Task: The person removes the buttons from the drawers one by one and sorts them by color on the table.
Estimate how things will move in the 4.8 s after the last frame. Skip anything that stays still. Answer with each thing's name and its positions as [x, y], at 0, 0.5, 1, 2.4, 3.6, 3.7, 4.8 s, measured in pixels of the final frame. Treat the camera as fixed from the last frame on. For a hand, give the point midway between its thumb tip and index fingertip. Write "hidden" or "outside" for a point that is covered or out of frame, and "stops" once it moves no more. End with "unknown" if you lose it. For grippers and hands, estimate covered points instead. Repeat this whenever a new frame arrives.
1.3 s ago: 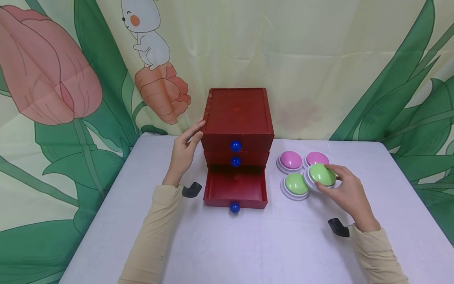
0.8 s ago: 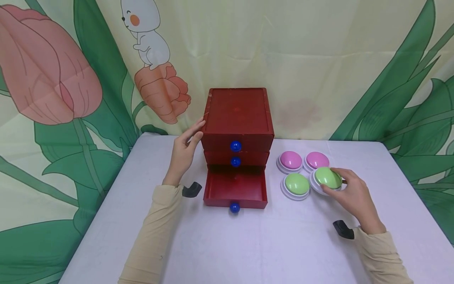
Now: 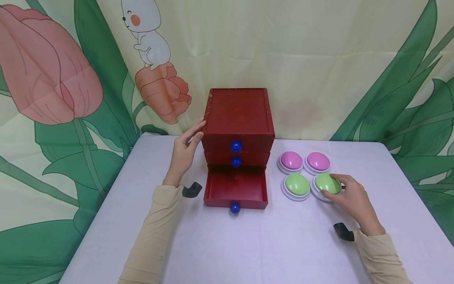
right hand: [330, 185] [328, 186] [329, 180] [287, 188] [254, 203] [253, 205] [241, 217]

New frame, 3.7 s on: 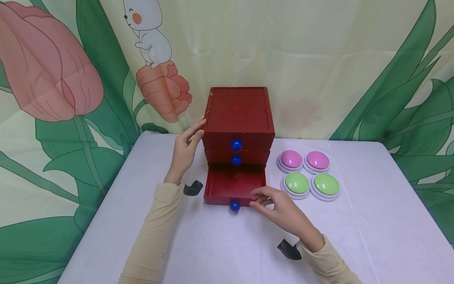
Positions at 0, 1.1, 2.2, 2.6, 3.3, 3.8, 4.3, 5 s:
red drawer with blue knob: [236, 188] [236, 188] [236, 187] [235, 186] [235, 183] [236, 181] [236, 178] [236, 175]
right hand: [253, 203] [241, 215] [236, 212] [235, 211] [236, 206] [237, 203] [236, 198] [236, 192]

